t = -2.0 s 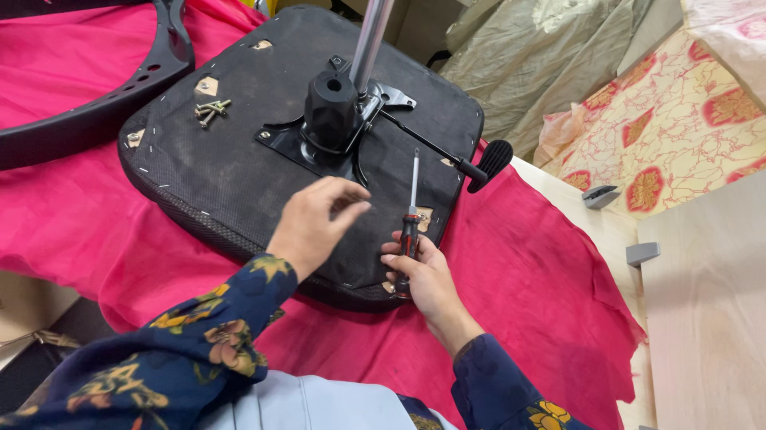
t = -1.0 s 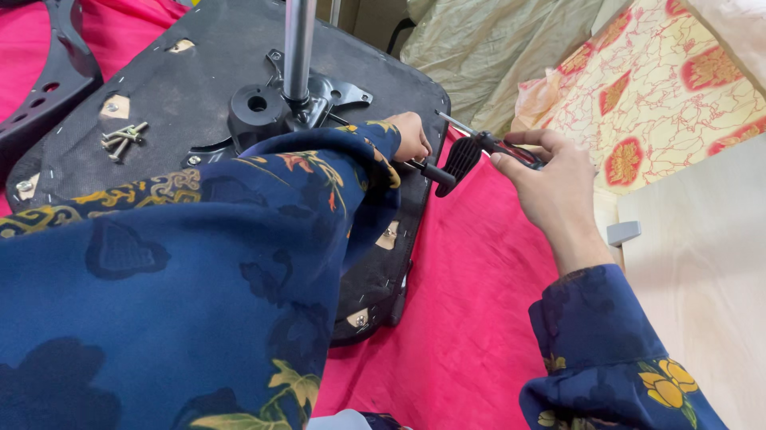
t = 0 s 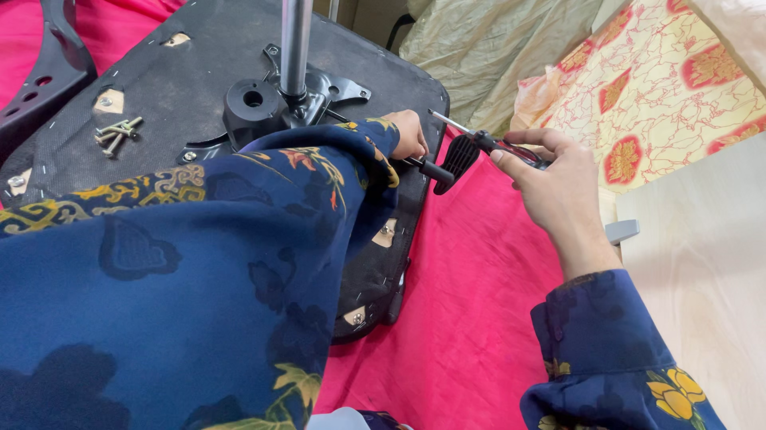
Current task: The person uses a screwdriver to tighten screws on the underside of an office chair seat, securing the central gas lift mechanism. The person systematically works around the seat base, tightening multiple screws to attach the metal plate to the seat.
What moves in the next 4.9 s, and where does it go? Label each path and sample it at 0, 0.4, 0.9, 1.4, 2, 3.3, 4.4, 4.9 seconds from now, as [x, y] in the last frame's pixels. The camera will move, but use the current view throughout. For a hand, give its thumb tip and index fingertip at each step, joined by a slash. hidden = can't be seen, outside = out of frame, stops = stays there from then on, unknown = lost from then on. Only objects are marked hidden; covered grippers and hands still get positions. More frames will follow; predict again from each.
red and black screwdriver: [488, 142] [495, 143] [478, 121] [466, 110] [470, 110] [484, 103] [482, 74] [475, 100]
left hand: [418, 152]/[426, 152] [416, 158]/[424, 154] [415, 162]/[423, 151] [418, 162]/[423, 154] [422, 163]/[427, 148] stops
right hand: [498, 157]/[509, 140] [505, 140]/[534, 111] [484, 110]/[510, 84] [496, 69]/[497, 61] [497, 60]/[485, 61] [485, 69]/[481, 48] [487, 59]/[479, 30] [492, 56]/[478, 34]

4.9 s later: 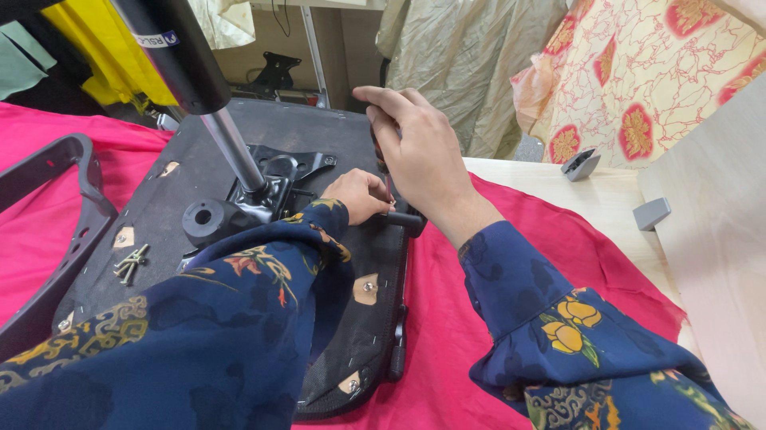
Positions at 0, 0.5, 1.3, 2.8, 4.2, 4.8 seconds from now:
red and black screwdriver: [379, 153] [388, 152] [393, 155] [384, 157] [396, 157] [400, 162]
right hand: [376, 113]/[360, 96] [387, 112]/[371, 89] [387, 117]/[385, 93] [384, 120]/[366, 95] [386, 115]/[390, 106] [383, 124]/[417, 117]

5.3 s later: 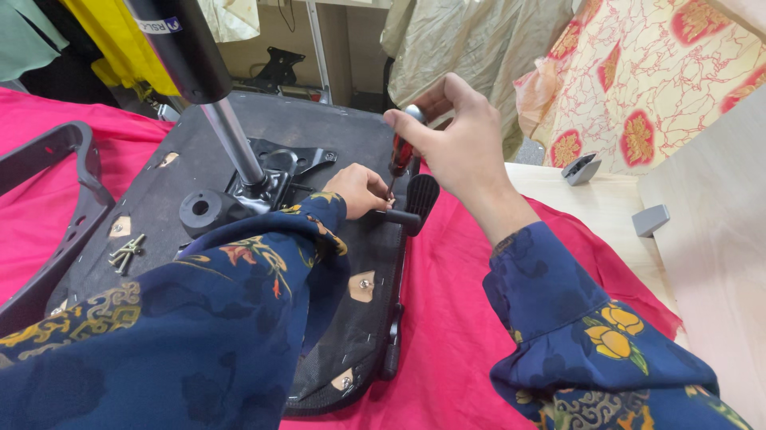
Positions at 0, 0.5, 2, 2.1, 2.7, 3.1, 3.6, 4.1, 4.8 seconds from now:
right hand: [396, 115]/[420, 108] [409, 99]/[402, 88] [395, 115]/[415, 113] [399, 112]/[410, 107] [409, 113]/[426, 110] [414, 103]/[412, 98] [420, 98]/[408, 89] [424, 100]/[416, 99] [421, 100]/[410, 88]

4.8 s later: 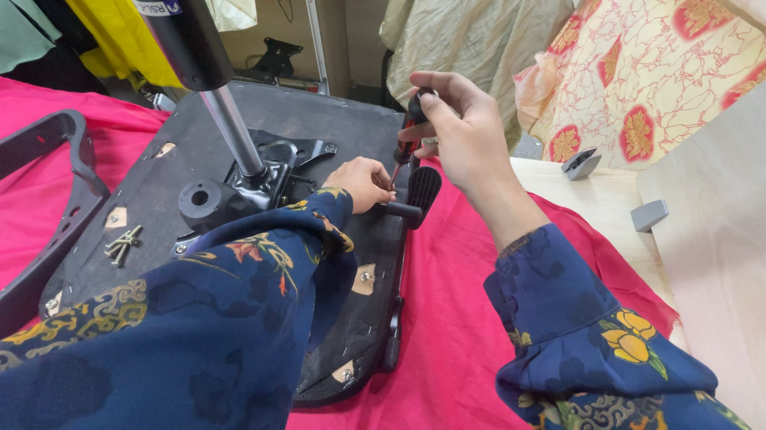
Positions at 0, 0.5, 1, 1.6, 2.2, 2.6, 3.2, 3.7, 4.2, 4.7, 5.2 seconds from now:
red and black screwdriver: [407, 141] [409, 146] [414, 145] [412, 147] [411, 151] [403, 152] [414, 147] [413, 146] [411, 151] stops
right hand: [425, 94]/[415, 81] [425, 97]/[414, 90] [424, 102]/[424, 91] [417, 103]/[424, 98] [420, 103]/[428, 99] [408, 111]/[423, 110] [427, 106]/[436, 100] [437, 98]/[429, 83] [421, 107]/[425, 99] [422, 108]/[423, 107] [412, 119]/[444, 121]

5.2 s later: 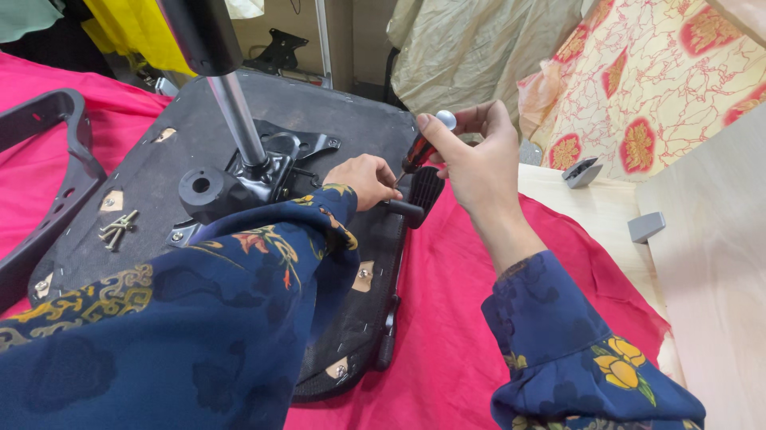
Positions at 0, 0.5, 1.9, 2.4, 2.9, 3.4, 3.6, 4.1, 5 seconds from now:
red and black screwdriver: [419, 153] [441, 166] [409, 263] [389, 231] [383, 234] [385, 235] [385, 236] [386, 233] [431, 149]
left hand: [396, 198]/[390, 186] [389, 195]/[393, 185] [392, 193]/[385, 188] [387, 196]/[396, 188] [391, 199]/[386, 188] [396, 197]/[384, 190] [392, 199]/[391, 188] [381, 187]/[390, 177] [371, 174]/[387, 167]
right hand: [426, 115]/[457, 118] [453, 139]/[454, 140] [404, 285]/[399, 266] [375, 242]/[372, 227] [368, 250]/[367, 237] [369, 250]/[369, 237] [369, 251]/[369, 238] [371, 241]/[371, 232] [420, 141]/[453, 118]

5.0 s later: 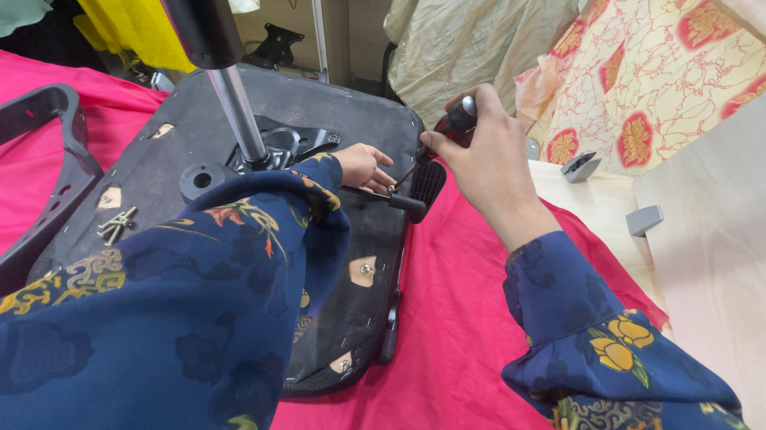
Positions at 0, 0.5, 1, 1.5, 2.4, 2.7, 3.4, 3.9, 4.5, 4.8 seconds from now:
red and black screwdriver: [436, 143] [422, 142] [423, 145] [422, 144] [408, 140] [408, 136] [402, 143] [406, 148] stops
left hand: [373, 170]/[389, 163] [375, 173]/[391, 163] [375, 172]/[392, 164] [377, 174]/[394, 165] [368, 175]/[384, 165] [373, 175]/[365, 154] [376, 181]/[363, 157] [375, 183]/[362, 157] [385, 182]/[360, 158] [385, 182]/[360, 156]
right hand: [425, 135]/[457, 112] [413, 136]/[442, 112] [413, 139]/[440, 114] [410, 137]/[438, 111] [405, 88]/[401, 81] [411, 83]/[402, 66] [407, 93]/[394, 73] [414, 100]/[400, 76] [412, 102]/[399, 80] [397, 108]/[397, 97]

